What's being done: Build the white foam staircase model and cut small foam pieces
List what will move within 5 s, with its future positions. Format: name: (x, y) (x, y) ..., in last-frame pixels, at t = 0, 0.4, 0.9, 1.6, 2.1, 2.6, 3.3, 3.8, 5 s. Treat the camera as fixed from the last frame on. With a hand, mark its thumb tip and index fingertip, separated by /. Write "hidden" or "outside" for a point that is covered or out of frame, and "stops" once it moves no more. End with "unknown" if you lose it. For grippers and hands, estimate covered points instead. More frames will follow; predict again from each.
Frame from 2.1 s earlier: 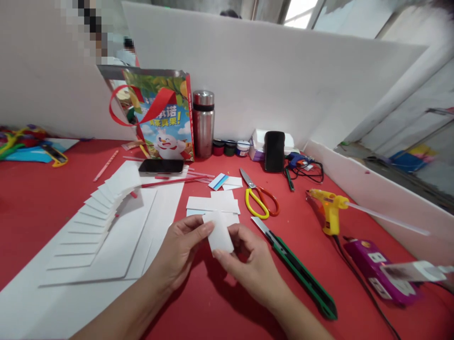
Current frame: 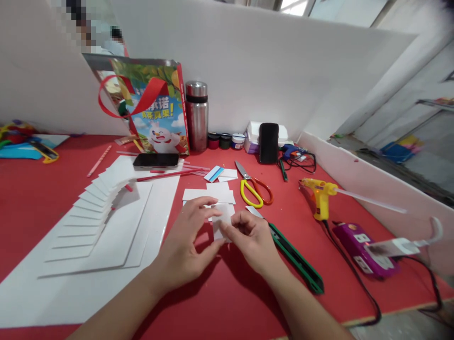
small stack of white foam rectangles: (221, 223) (221, 230) (221, 236) (223, 237) (223, 237) (220, 234) (226, 237) (238, 248) (209, 224)
left hand: (219, 236)/(222, 214) (218, 243)/(226, 225) (221, 247)/(224, 227) (226, 249)/(225, 237) (227, 248)/(227, 236) (210, 250)/(226, 231) (227, 252)/(228, 222) (230, 261)/(238, 225) (211, 215)/(206, 217)
right hand: (222, 223)/(229, 232) (221, 227)/(231, 236) (219, 230)/(225, 236) (289, 234)/(292, 234) (283, 250)/(280, 238) (219, 237)/(225, 231) (256, 250)/(261, 238) (252, 240)/(228, 253) (217, 229)/(217, 229)

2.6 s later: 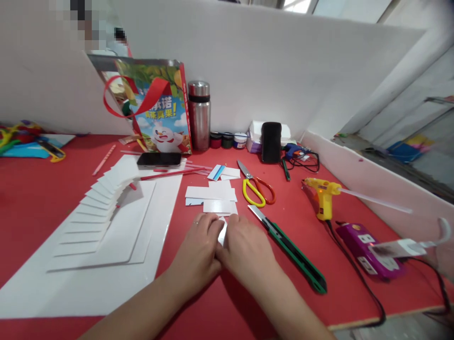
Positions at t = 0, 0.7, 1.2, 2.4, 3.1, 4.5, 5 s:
small stack of white foam rectangles: (222, 232) (227, 235) (240, 246) (211, 222) (221, 228) (224, 222) (215, 219)
left hand: (212, 248)/(228, 229) (228, 250)/(229, 220) (232, 259)/(240, 223) (213, 214)/(208, 215) (215, 215)/(221, 201) (219, 215)/(220, 200) (212, 212)/(212, 198)
right hand: (221, 236)/(227, 230) (257, 249)/(263, 237) (254, 239)/(230, 251) (219, 228)/(218, 227) (225, 222)/(220, 226) (226, 217)/(234, 227) (230, 212)/(218, 235)

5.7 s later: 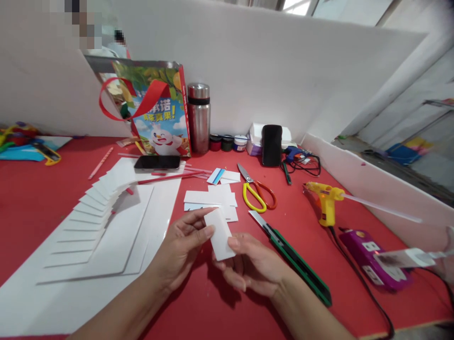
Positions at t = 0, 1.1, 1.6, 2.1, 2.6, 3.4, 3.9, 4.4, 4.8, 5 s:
small stack of white foam rectangles: (220, 234) (215, 232) (226, 235) (227, 230) (224, 233) (228, 235) (229, 239) (236, 243) (218, 230) (226, 230)
left hand: (215, 227)/(215, 209) (214, 223)/(211, 211) (218, 228)/(222, 213) (218, 229)/(220, 208) (231, 256)/(227, 212) (226, 251)/(227, 207) (228, 256)/(229, 212) (238, 264)/(234, 209) (221, 243)/(220, 195) (232, 254)/(220, 195)
right hand: (228, 237)/(218, 259) (221, 226)/(221, 233) (231, 227)/(232, 234) (231, 223)/(233, 232) (226, 225)/(230, 235) (231, 229)/(218, 241) (233, 227)/(219, 236) (241, 223)/(221, 235) (223, 231)/(226, 236) (229, 231)/(231, 235)

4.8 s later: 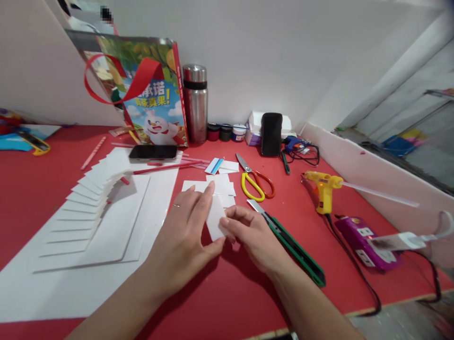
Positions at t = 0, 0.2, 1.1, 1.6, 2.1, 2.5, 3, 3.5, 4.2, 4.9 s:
small stack of white foam rectangles: (217, 217) (225, 217) (218, 221) (219, 220) (222, 222) (223, 231) (227, 234) (226, 233) (222, 229) (228, 233)
left hand: (220, 230)/(219, 181) (231, 239)/(219, 182) (211, 204)/(218, 194) (210, 213)/(215, 199) (219, 237)/(225, 214) (222, 243)/(227, 221) (229, 247)/(230, 228) (219, 245)/(229, 231) (214, 246)/(228, 234) (230, 247)/(231, 230)
right hand: (222, 218)/(225, 223) (228, 217)/(230, 222) (222, 220)/(222, 229) (220, 221)/(222, 228) (223, 225)/(222, 231) (235, 223)/(237, 234) (246, 243)/(239, 248) (222, 238)/(234, 237) (220, 234)/(226, 234) (283, 242)/(285, 241)

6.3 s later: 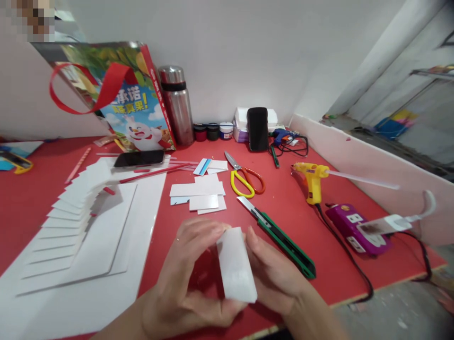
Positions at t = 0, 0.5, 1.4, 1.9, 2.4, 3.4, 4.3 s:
small stack of white foam rectangles: (236, 265) (235, 265) (221, 240) (221, 240) (213, 228) (213, 228) (218, 225)
left hand: (236, 280)/(232, 231) (234, 277)/(230, 234) (221, 253)/(212, 212) (222, 253)/(213, 212) (213, 239)/(204, 201) (202, 215)/(209, 202) (216, 243)/(216, 201)
right hand: (243, 226)/(219, 245) (238, 229)/(221, 237) (233, 243)/(214, 256) (233, 247)/(217, 261) (225, 235)/(216, 239) (219, 230)/(224, 238) (223, 228)/(227, 237)

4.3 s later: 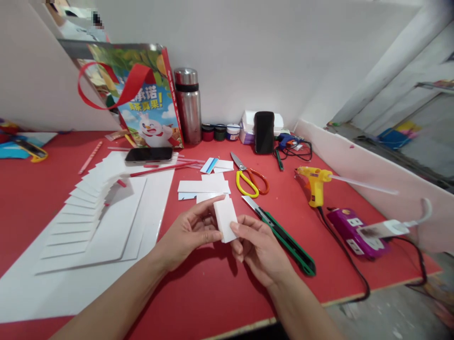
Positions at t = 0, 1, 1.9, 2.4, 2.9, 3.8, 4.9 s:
small stack of white foam rectangles: (226, 219) (228, 220) (223, 225) (217, 227) stops
green utility knife: (280, 235) (280, 235) (280, 235) (280, 235) (280, 235) (280, 235) (245, 235)
left hand: (225, 235)/(224, 197) (217, 230)/(219, 202) (219, 237)/(223, 223) (215, 237)/(219, 218) (215, 237)/(217, 224) (221, 238)/(216, 229) (222, 240)/(216, 230)
right hand: (232, 222)/(235, 231) (231, 221)/(234, 230) (225, 226)/(227, 232) (226, 226)/(227, 225) (236, 243)/(220, 230) (265, 231)/(257, 215) (252, 245)/(238, 228)

